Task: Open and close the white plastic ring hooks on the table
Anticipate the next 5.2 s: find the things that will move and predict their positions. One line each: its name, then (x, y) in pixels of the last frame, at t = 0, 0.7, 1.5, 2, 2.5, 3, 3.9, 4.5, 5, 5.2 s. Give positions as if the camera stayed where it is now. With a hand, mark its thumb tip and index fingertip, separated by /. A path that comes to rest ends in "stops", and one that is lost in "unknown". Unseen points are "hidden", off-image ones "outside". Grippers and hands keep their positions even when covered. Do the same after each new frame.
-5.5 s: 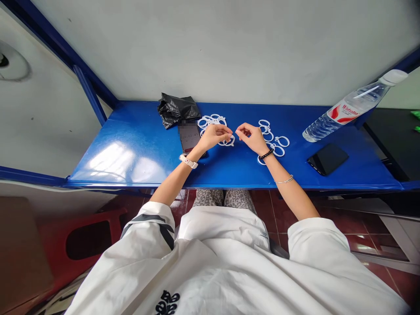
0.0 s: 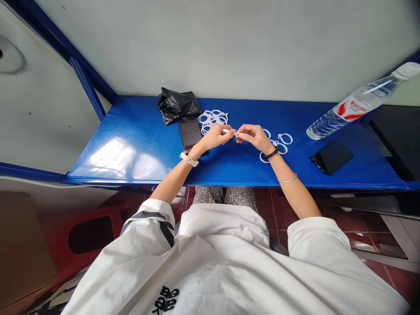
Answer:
white plastic ring hook: (229, 132) (230, 131) (231, 131) (233, 130) (234, 131) (236, 127) (236, 124) stops
left hand: (237, 130)/(230, 140) (239, 139)/(233, 132) (233, 138)/(233, 134) (232, 136)/(233, 135) (232, 137)/(228, 137) (233, 134)/(232, 137) (240, 134)/(229, 137) (242, 136)/(230, 138) (241, 137)/(229, 138) (234, 134)/(227, 134)

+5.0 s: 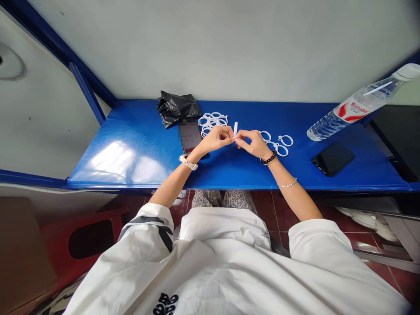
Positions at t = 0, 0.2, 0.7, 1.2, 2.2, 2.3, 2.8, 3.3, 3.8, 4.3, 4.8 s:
white plastic ring hook: hidden hidden (254, 135) (256, 134) (239, 139) (239, 139) (241, 140) (238, 145) (234, 140) (232, 136) (235, 134)
left hand: (241, 140)/(229, 141) (234, 136)/(227, 137) (224, 138)/(225, 136) (222, 127)/(222, 127) (239, 146)/(235, 135) (240, 148)/(234, 137) (237, 147)/(234, 139) (242, 153)/(234, 137) (234, 145)/(230, 140) (234, 144)/(229, 138) (241, 137)/(232, 142)
right hand: (233, 139)/(239, 146) (233, 141)/(237, 146) (252, 131)/(251, 135) (254, 136)/(254, 139) (239, 133)/(237, 139) (238, 134)/(236, 139) (237, 135)/(233, 132) (232, 136)/(232, 131) (230, 139)/(234, 135) (231, 142)/(230, 129) (229, 147)/(226, 129)

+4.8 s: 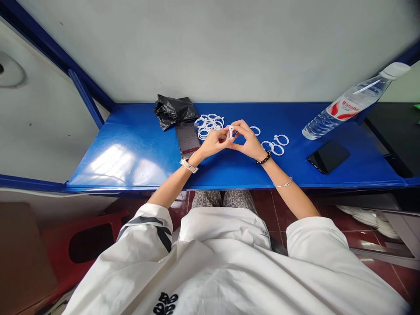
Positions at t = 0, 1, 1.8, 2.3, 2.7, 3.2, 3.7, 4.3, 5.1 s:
left hand: (236, 137)/(228, 142) (238, 138)/(231, 141) (234, 135)/(231, 145) (236, 136)/(228, 147) (234, 135)/(228, 149) (239, 137)/(234, 138) (239, 137)/(225, 136) (234, 138)/(232, 128) (231, 139)/(229, 129)
right hand: (225, 147)/(222, 130) (223, 148)/(221, 135) (223, 150)/(219, 133) (223, 151)/(219, 136) (222, 152)/(219, 138) (226, 142)/(223, 131) (234, 135)/(230, 130) (233, 131)/(233, 134) (231, 131)/(231, 132)

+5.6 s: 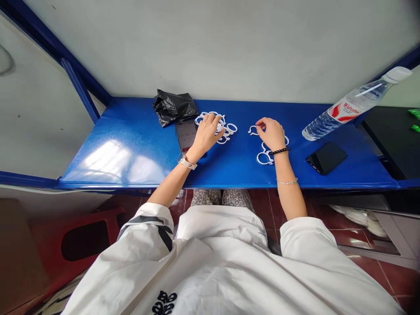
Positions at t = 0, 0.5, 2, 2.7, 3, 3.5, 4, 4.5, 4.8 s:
white plastic ring hook: (255, 129) (251, 133) (231, 136) (232, 133) (227, 131) (226, 133) (225, 132) (225, 132) (223, 136)
left hand: (222, 129)/(222, 119) (221, 133)/(224, 121) (237, 144)/(234, 138) (241, 136)/(238, 131) (237, 130)/(231, 136) (236, 130)/(228, 137) (236, 128)/(229, 137) (236, 129)/(228, 137) (232, 134)/(223, 142)
right hand: (257, 125)/(254, 126) (250, 136)/(247, 133) (231, 140)/(233, 134) (239, 131)/(242, 129) (234, 137)/(237, 134) (236, 132)/(235, 136) (235, 132)/(236, 134) (235, 131)/(233, 140) (231, 138)/(231, 148)

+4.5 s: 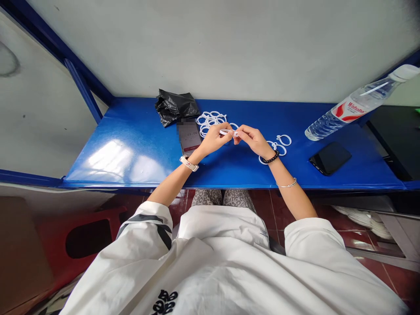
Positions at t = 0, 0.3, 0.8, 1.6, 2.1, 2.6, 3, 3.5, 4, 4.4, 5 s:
left hand: (238, 129)/(230, 137) (234, 134)/(225, 142) (233, 132)/(226, 143) (232, 133)/(230, 141) (238, 130)/(229, 141) (237, 130)/(229, 140) (237, 132)/(230, 141) (237, 138)/(234, 137) (231, 136)/(234, 128) (224, 136)/(229, 128) (222, 134)/(231, 123)
right hand: (237, 131)/(235, 140) (233, 138)/(232, 148) (234, 137)/(234, 149) (234, 135)/(237, 147) (235, 135)/(237, 146) (236, 134)/(237, 146) (234, 134)/(236, 145) (236, 127)/(239, 137) (236, 128)/(237, 134) (266, 123)/(265, 126) (276, 137)/(277, 134)

